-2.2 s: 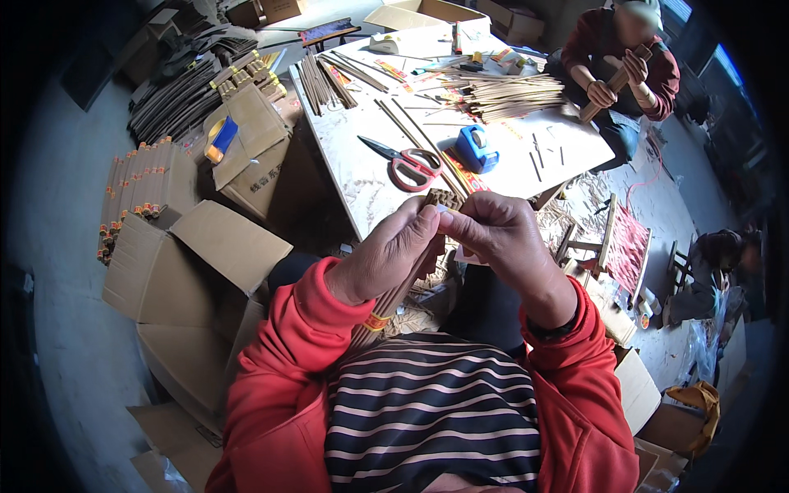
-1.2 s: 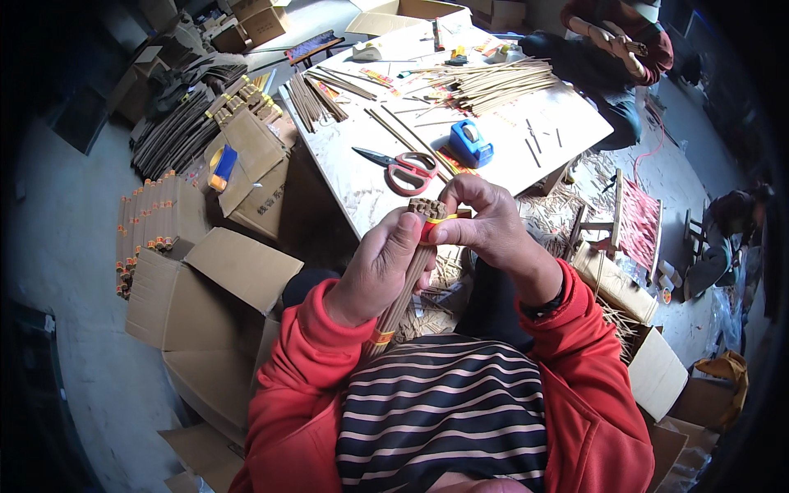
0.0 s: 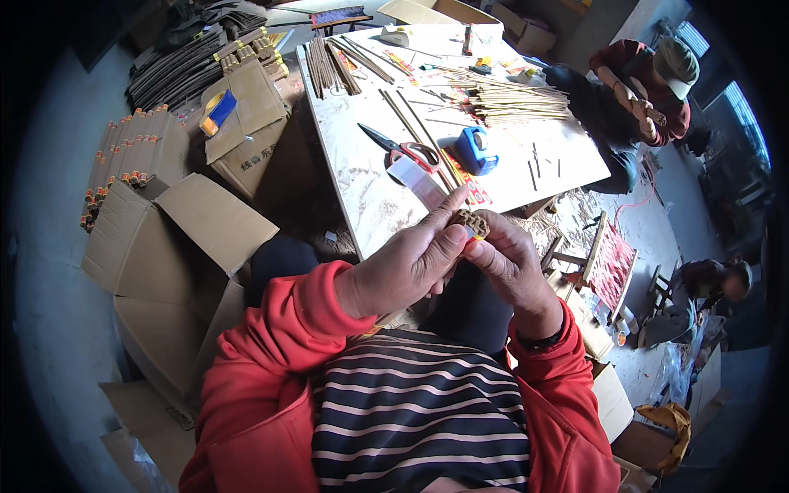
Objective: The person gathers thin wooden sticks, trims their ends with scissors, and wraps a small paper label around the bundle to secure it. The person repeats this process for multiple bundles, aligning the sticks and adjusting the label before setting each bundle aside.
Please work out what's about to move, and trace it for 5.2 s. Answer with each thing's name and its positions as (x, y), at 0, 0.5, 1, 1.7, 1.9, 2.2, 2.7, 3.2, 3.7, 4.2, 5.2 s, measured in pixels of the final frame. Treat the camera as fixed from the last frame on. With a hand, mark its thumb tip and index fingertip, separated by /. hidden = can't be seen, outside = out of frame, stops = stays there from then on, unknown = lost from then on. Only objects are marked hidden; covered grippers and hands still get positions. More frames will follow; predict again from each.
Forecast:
bundle of thin brown sticks: (454, 244) (459, 278) (469, 295) (430, 323) (433, 312) (431, 304) (431, 305) (408, 281) (406, 281) (403, 281) (441, 262)
red and yellow paper label: (429, 192) (453, 219) (474, 255) (465, 291) (492, 302) (487, 306) (478, 307) (461, 249) (439, 238) (438, 241) (447, 233)
left hand: (459, 235)/(466, 195) (479, 258)/(451, 191) (489, 286)/(469, 210) (482, 282)/(470, 201) (460, 283)/(473, 212) (463, 267)/(476, 207) (473, 258)/(493, 219) (450, 227)/(422, 177) (435, 229)/(426, 178) (429, 220)/(439, 172) (454, 260)/(468, 218)
right hand: (464, 248)/(456, 242) (479, 290)/(464, 251) (494, 297)/(482, 271) (495, 286)/(480, 270) (497, 285)/(483, 275) (494, 287)/(482, 273) (491, 300)/(483, 288) (525, 273)/(503, 216) (451, 250)/(463, 245) (451, 251)/(460, 242) (450, 269)/(470, 208)

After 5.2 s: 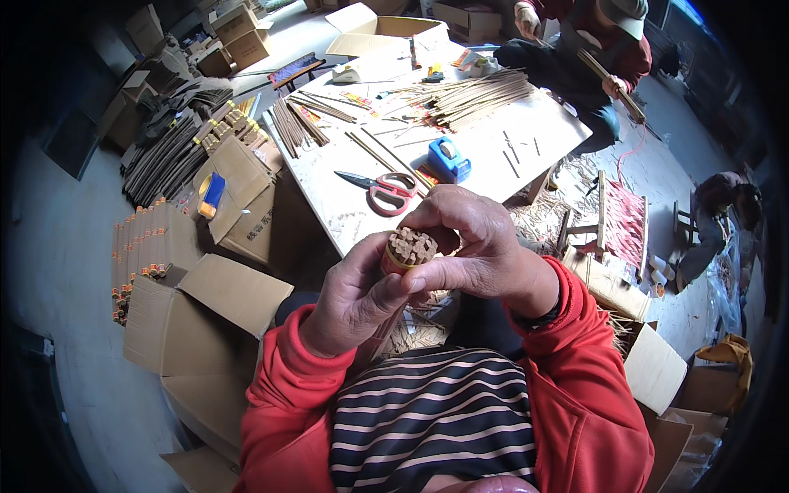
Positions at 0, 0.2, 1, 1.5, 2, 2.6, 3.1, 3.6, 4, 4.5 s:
bundle of thin brown sticks: (397, 290) (398, 290) (367, 264) (362, 276) (364, 295) (370, 299) (368, 295) (368, 294) (375, 304) (380, 299)
red and yellow paper label: (396, 263) (394, 262) (368, 229) (370, 212) (376, 224) (386, 229) (382, 222) (384, 221) (396, 248) (397, 221)
small piece of clear tape: hidden hidden (469, 169) (413, 219) (395, 228) (401, 230) (396, 222) hidden hidden hidden
left hand: (402, 287)/(419, 241) (391, 278)/(417, 243) (355, 229)/(373, 213) (366, 214)/(375, 202) (379, 230)/(391, 212) (388, 234)/(396, 217) (377, 226)/(400, 227) (370, 224)/(399, 223) (364, 246)/(416, 243) (383, 224)/(413, 223)
right hand: (403, 295)/(412, 234) (397, 299)/(406, 229) (463, 166)/(470, 175) (414, 233)/(420, 228) (398, 244)/(409, 228) (408, 243)/(426, 225) (403, 231)/(421, 210) (401, 236)/(415, 206) (417, 256)/(410, 219) (408, 235)/(405, 201)

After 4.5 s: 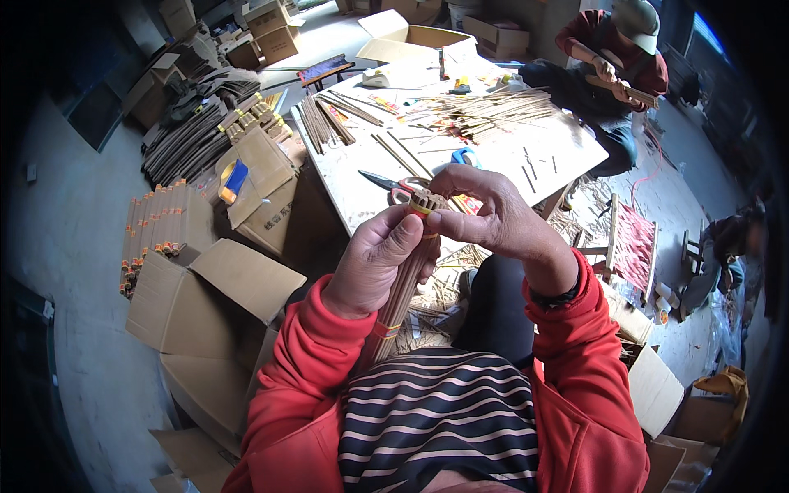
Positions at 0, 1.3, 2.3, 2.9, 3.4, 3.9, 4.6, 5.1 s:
bundle of thin brown sticks: (399, 286) (346, 184) (377, 266) (356, 247) (345, 260) (353, 259) (357, 251) (376, 251)
red and yellow paper label: (423, 214) (311, 118) (272, 191) hidden hidden hidden (437, 347) (433, 333)
left hand: (410, 215)/(437, 218) (333, 130)/(331, 130) (384, 269)/(398, 251) (318, 192)/(314, 180) (273, 172)/(274, 166) (305, 176)/(305, 152) (284, 178)/(303, 152) (323, 232)/(314, 206)
right hand: (432, 227)/(431, 198) (470, 182)/(463, 186) (410, 299)/(404, 313) (384, 307)/(380, 277) (388, 316)/(386, 295) (352, 286)/(356, 265) (362, 282)/(359, 258) (377, 279)/(369, 252)

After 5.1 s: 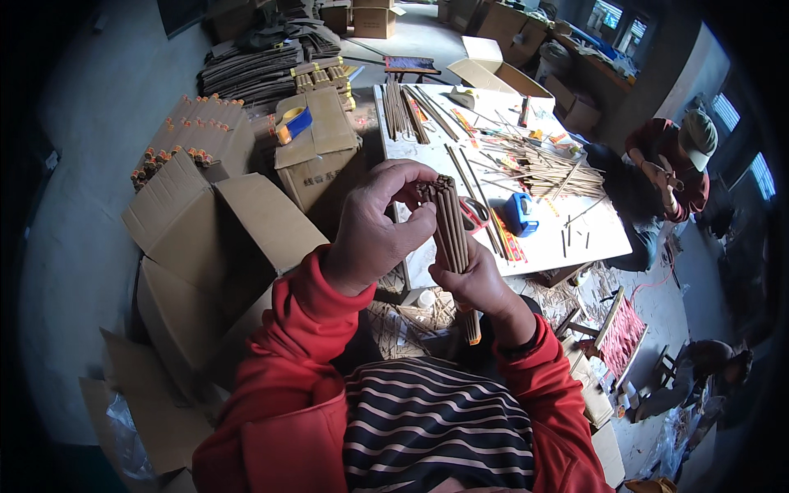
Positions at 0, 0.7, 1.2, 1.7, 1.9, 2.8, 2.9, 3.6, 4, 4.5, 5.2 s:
bundle of thin brown sticks: (454, 246) (458, 261) (457, 263) (458, 256) (458, 254) (458, 260) (457, 262) (435, 274) (436, 276) (436, 275) (448, 267)
left hand: (429, 208)/(432, 181) (440, 243)/(431, 232) (436, 247)/(427, 236) (445, 254)/(436, 237) (447, 254)/(437, 235) (433, 252)/(435, 227) (431, 253)/(435, 229) (406, 247)/(428, 218) (408, 245)/(416, 235) (412, 246)/(419, 233) (425, 253)/(431, 233)
right hand: (432, 273)/(432, 245) (431, 283)/(440, 252) (428, 283)/(440, 259) (426, 281)/(440, 255) (428, 277)/(445, 254) (426, 286)/(438, 262) (427, 287)/(438, 262) (421, 317)/(423, 298) (422, 318)/(424, 300) (421, 323)/(420, 305) (432, 289)/(446, 271)

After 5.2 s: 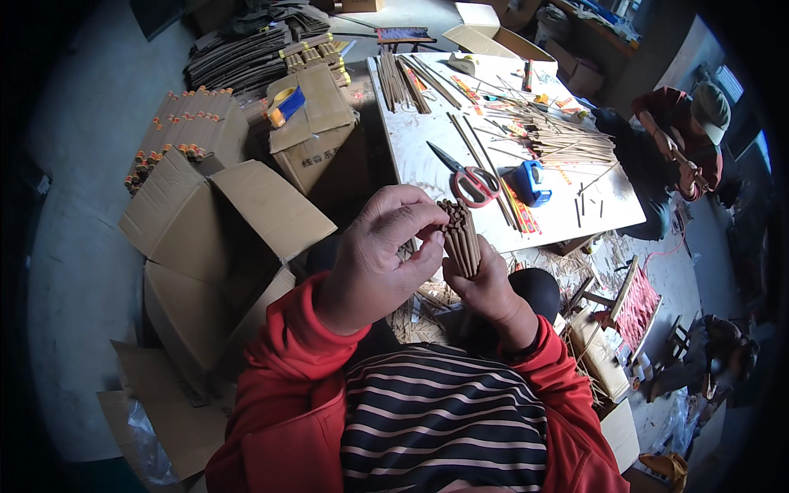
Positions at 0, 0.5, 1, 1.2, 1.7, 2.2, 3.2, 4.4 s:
bundle of thin brown sticks: (461, 249) (462, 254) (461, 258) (463, 257) (462, 259) (465, 256) (452, 267) (430, 240)
left hand: (435, 238)/(441, 216) (438, 255)/(434, 232) (428, 257)/(437, 236) (434, 255)/(435, 238) (436, 266)/(439, 249) (432, 268)/(443, 256) (463, 278)/(460, 195) (439, 169)/(419, 157)
right hand: (444, 271)/(458, 250) (443, 275)/(460, 251) (442, 276)/(459, 252) (444, 276)/(460, 252) (443, 277)/(458, 253) (444, 274)/(460, 253) (433, 309)/(425, 282) (419, 266)/(421, 246)

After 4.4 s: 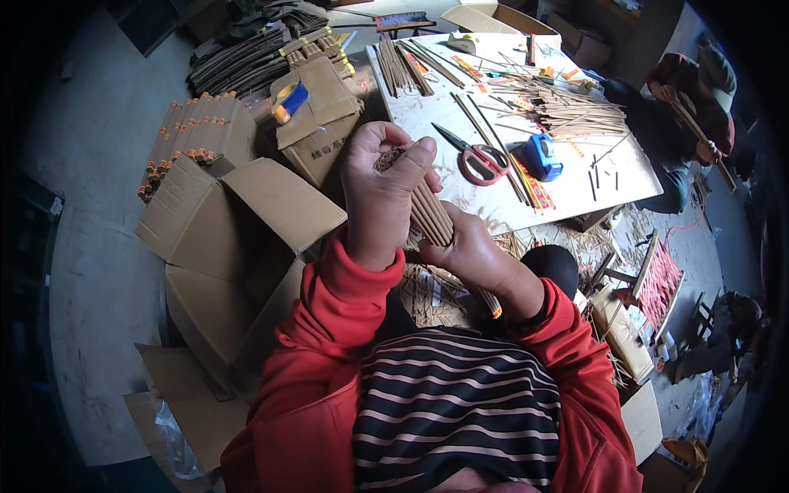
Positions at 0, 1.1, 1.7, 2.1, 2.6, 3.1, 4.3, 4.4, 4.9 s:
bundle of thin brown sticks: (432, 219) (439, 218) (431, 252) (424, 326) (434, 299) (435, 292) (430, 290) stops
left hand: (431, 146)/(410, 136) (451, 163)/(411, 99) (450, 283)/(451, 224) (443, 347)/(447, 303) (445, 306)/(439, 292) (449, 303)/(435, 284) (442, 298)/(427, 287) stops
right hand: (424, 246)/(426, 227) (425, 242)/(427, 218) (451, 309)/(451, 282) (465, 325)/(458, 280) (458, 304)/(463, 276) (461, 296)/(459, 270) (457, 299)/(467, 288) stops

